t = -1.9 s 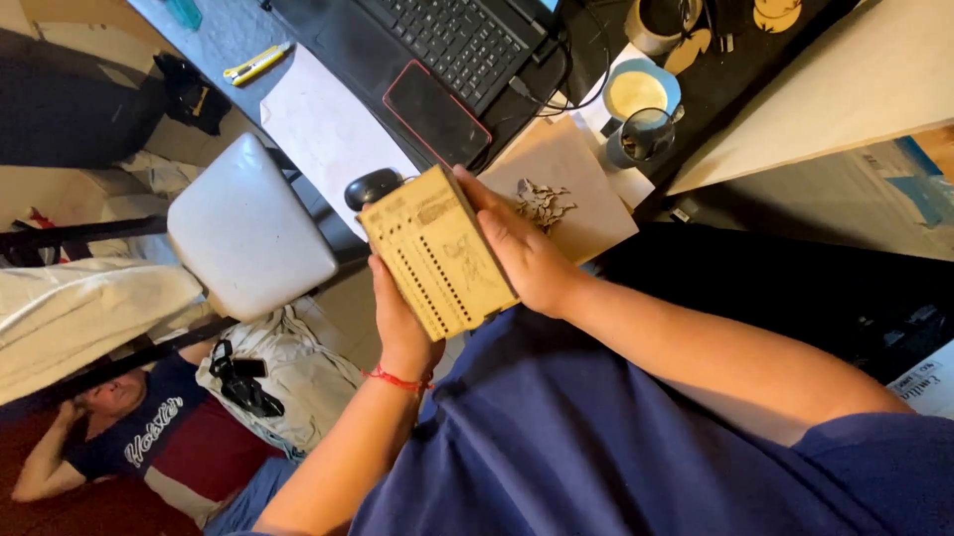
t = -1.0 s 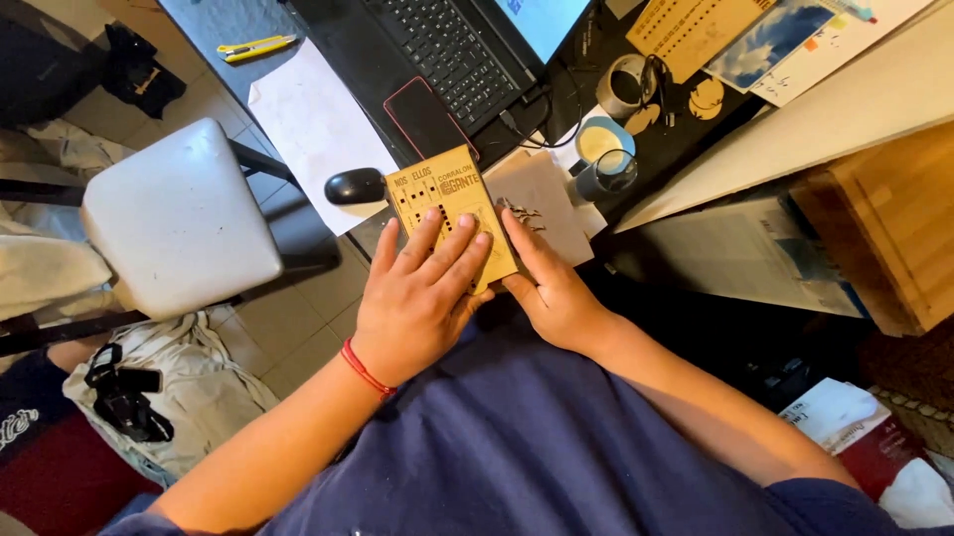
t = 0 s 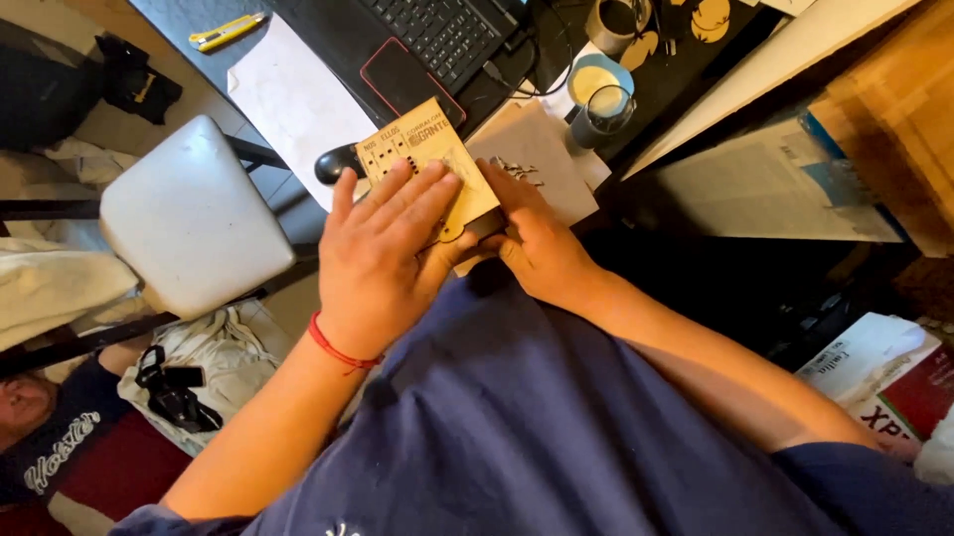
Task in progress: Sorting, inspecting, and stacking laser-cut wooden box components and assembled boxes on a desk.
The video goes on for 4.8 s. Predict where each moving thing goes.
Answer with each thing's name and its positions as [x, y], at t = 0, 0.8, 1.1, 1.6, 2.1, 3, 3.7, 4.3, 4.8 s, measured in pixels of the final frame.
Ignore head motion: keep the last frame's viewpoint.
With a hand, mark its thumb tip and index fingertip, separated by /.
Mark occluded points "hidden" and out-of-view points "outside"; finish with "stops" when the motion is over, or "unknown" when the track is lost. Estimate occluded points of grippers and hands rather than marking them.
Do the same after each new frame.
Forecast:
engraved wooden box with hinged lid: [428, 176] [398, 161] [403, 161] [412, 167] [410, 166] [407, 164] [410, 146] stops
left hand: [477, 240]/[453, 177] [283, 26]/[297, 44] [334, 87]/[331, 92] [366, 113]/[372, 101] [368, 112]/[375, 106] [368, 112]/[372, 110] [373, 108]/[363, 108] [379, 108]/[368, 117] [371, 108]/[368, 104]
right hand: [479, 240]/[483, 169] [480, 245]/[492, 166] [485, 237]/[477, 226] [483, 228]/[481, 251] [493, 225]/[477, 254] [486, 234]/[464, 243] [467, 250]/[462, 246] [485, 233]/[485, 233] [473, 246]/[474, 242]

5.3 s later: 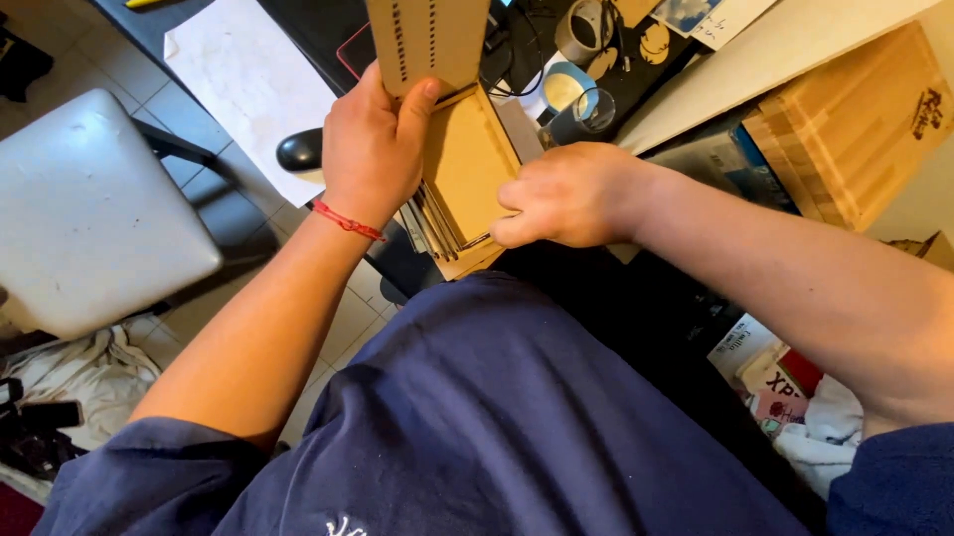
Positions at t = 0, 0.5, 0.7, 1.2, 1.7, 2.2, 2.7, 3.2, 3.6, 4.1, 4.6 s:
engraved wooden box with hinged lid: [456, 127] [459, 129] [462, 130] [461, 132] [462, 131] [458, 131] [452, 126] [452, 115] [454, 113] [442, 113] [443, 125]
left hand: [427, 81]/[411, 85] [425, 82]/[410, 84] [424, 82]/[411, 83] [425, 81]/[412, 81] [426, 82]/[412, 81] [426, 83]/[412, 84] [420, 83]/[409, 79] [421, 82]/[410, 78] [428, 84]/[408, 83] [425, 109]/[417, 89] [388, 175]/[361, 126]
right hand: [530, 213]/[508, 228] [536, 204]/[532, 222] [521, 218]/[523, 226] [532, 224]/[515, 224] [525, 219]/[495, 231] [508, 220]/[497, 237] [493, 226]/[485, 242] [505, 225]/[498, 242] [489, 246]/[475, 240] [600, 187]/[599, 168] [565, 141]/[636, 101]

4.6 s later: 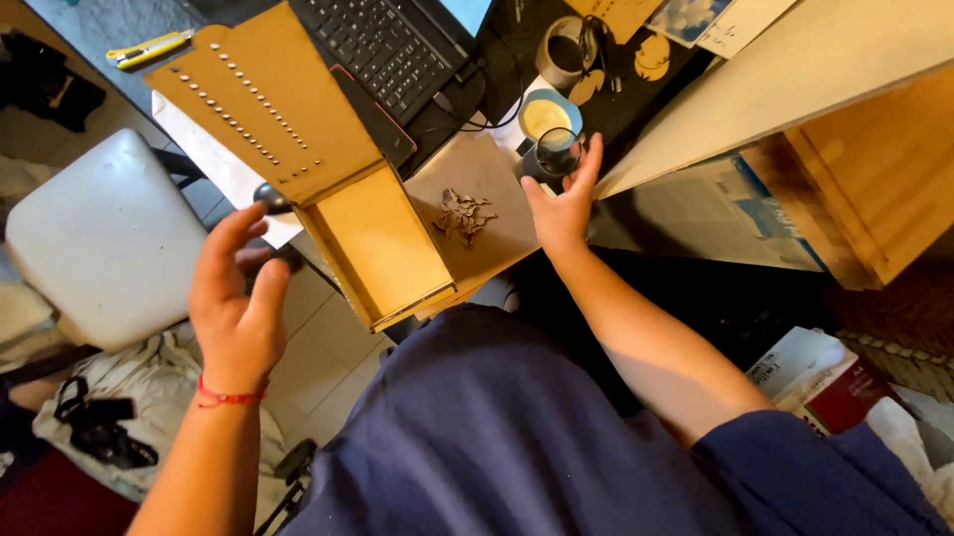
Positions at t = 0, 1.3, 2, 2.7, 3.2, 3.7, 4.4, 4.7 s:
drinking glass: [553, 156] [501, 232] [489, 219] [492, 142] [556, 151] [565, 147] [556, 154] [556, 154]
left hand: [280, 259]/[251, 213] [323, 396]/[320, 388] [307, 398]/[304, 389] [303, 403]/[303, 397] [289, 405]/[287, 400] [307, 394]/[304, 387] [305, 401]/[302, 395] [302, 404]/[299, 397]
right hand: [527, 180]/[600, 136] [509, 258]/[508, 216] [520, 237]/[522, 200] [494, 181]/[510, 115] [529, 167]/[570, 136] [533, 192]/[582, 161] [492, 219]/[475, 216] [493, 210]/[490, 197]

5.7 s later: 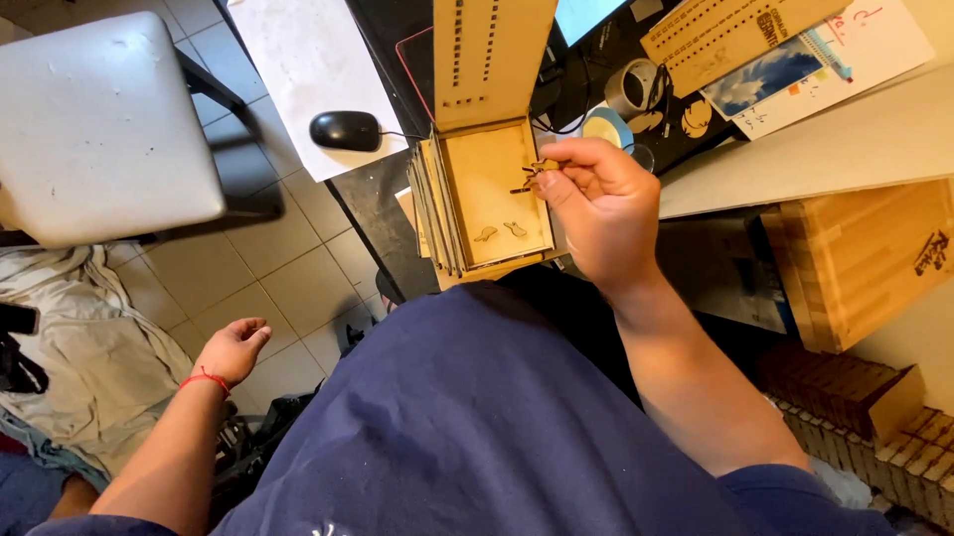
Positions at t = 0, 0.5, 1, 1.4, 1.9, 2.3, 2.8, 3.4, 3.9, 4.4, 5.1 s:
engraved wooden box with hinged lid: [489, 149] [489, 149] [489, 149] [500, 146] [499, 147] [496, 147] [495, 146] [497, 145] [507, 194] [489, 188] [617, 329]
handful of small wooden cutouts: [541, 171] [585, 182] [613, 279] [605, 283] hidden hidden hidden hidden hidden hidden hidden
left hand: [269, 330]/[263, 325] [302, 278]/[299, 266] [411, 116]/[413, 51] [461, 36]/outside [456, 29]/outside [448, 27]/outside [444, 24]/outside [445, 25]/outside [500, 290]/[522, 268] [469, 229]/[484, 106] [621, 366]/[657, 347]
right hand: [546, 174]/[543, 151] [589, 171]/[596, 152] [621, 278]/[615, 255] [607, 258]/[588, 239] [595, 265]/[578, 252] [569, 281]/[535, 230] [562, 283]/[536, 202] [538, 298]/[527, 230] [591, 268]/[582, 237] [543, 254]/[554, 217] [713, 388]/[683, 346]

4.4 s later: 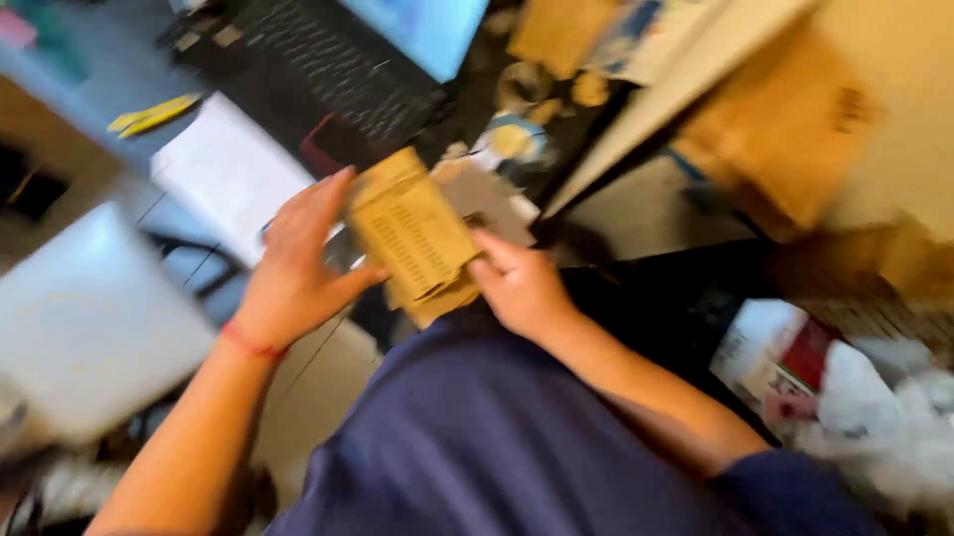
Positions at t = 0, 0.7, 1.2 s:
engraved wooden box with hinged lid: [413, 226] [569, 297] [870, 118]
left hand: [387, 267]/[346, 168] [554, 327]/[568, 297] [577, 294]/[586, 276]
right hand: [466, 261]/[465, 227] [651, 313]/[618, 288] [938, 125]/[941, 160]

